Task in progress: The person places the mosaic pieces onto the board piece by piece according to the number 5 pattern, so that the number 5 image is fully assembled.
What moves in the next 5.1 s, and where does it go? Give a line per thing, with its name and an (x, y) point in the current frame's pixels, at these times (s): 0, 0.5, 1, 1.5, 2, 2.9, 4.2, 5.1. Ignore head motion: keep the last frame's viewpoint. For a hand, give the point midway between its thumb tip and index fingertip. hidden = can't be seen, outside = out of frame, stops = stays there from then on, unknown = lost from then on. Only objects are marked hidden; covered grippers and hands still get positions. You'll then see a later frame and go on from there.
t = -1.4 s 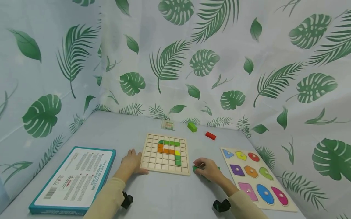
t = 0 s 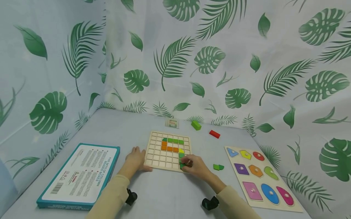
green square mosaic tile: hidden hidden hidden (208, 174) (207, 172) (206, 171) (181, 163) (175, 165)
right hand: (187, 164) (187, 165) (201, 159) (207, 163) (211, 168) (213, 169) (189, 162) (183, 163)

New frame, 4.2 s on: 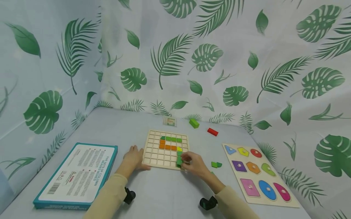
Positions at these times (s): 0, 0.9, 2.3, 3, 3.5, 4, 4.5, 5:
green square mosaic tile: (212, 173) (212, 173) hidden (211, 174) (206, 169) (195, 160) (180, 160) (174, 160)
right hand: (187, 160) (181, 161) (205, 163) (215, 171) (211, 168) (200, 159) (186, 158) (179, 158)

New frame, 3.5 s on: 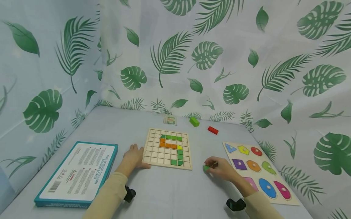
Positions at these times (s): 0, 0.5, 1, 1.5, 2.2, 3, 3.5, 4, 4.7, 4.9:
green square mosaic tile: (206, 168) (195, 159) (180, 158) (174, 158) (167, 160) stops
right hand: (211, 167) (200, 157) (186, 156) (179, 157) (172, 158) (189, 154) (204, 155) (216, 156) (223, 160) (223, 160)

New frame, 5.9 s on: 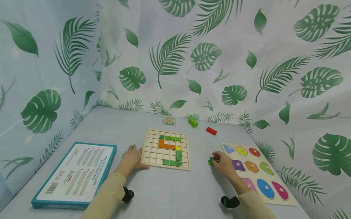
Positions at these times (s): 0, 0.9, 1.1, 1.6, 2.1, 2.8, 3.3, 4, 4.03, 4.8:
green quarter-round mosaic tile: (212, 159) (182, 156) (178, 156) (166, 157) (159, 160) stops
right hand: (218, 158) (189, 154) (183, 154) (172, 155) (165, 157) (169, 156) (185, 151) (206, 153) (207, 153) (216, 159)

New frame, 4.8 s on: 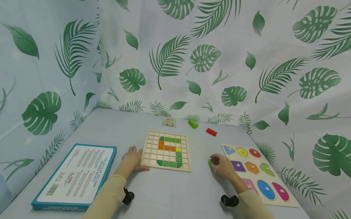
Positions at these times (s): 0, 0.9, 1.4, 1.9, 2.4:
lime green square mosaic tile: (211, 162) (197, 157) (183, 155) (172, 155) (162, 156)
right hand: (216, 160) (202, 155) (190, 153) (178, 153) (168, 152)

